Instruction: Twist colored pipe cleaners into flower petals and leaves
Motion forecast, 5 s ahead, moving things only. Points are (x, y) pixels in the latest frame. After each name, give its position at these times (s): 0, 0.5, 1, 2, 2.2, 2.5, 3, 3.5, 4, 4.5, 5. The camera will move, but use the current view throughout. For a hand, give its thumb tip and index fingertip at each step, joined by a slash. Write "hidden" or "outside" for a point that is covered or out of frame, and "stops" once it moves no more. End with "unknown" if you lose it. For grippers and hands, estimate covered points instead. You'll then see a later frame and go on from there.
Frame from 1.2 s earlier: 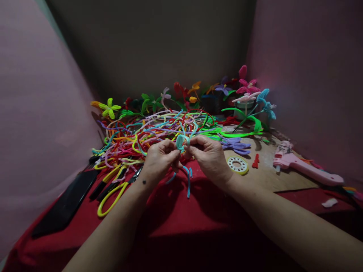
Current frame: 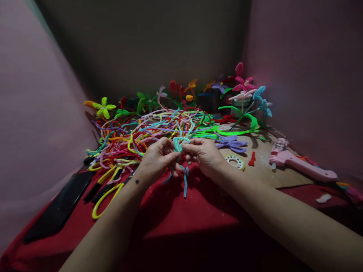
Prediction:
light blue pipe cleaner petal: (178, 146) (181, 151) (184, 151) (182, 151) (182, 154) (181, 155) (177, 144) (175, 145) (177, 146) (174, 151) (174, 150)
left hand: (185, 154)/(177, 148) (185, 159)/(179, 161) (181, 166)/(174, 169) (186, 159)/(179, 165) (184, 161)/(177, 167) (184, 163)/(178, 168) (180, 153)/(179, 158) (181, 151)/(177, 157) (179, 156)/(178, 156) (174, 148)/(175, 152) (177, 150)/(177, 152)
right hand: (182, 146)/(187, 147) (183, 141)/(183, 148) (188, 139)/(189, 144) (181, 144)/(184, 149) (180, 145)/(185, 150) (180, 146)/(184, 151) (179, 142)/(181, 149) (179, 155)/(182, 159) (176, 151)/(178, 159) (172, 157)/(180, 168) (172, 155)/(181, 166)

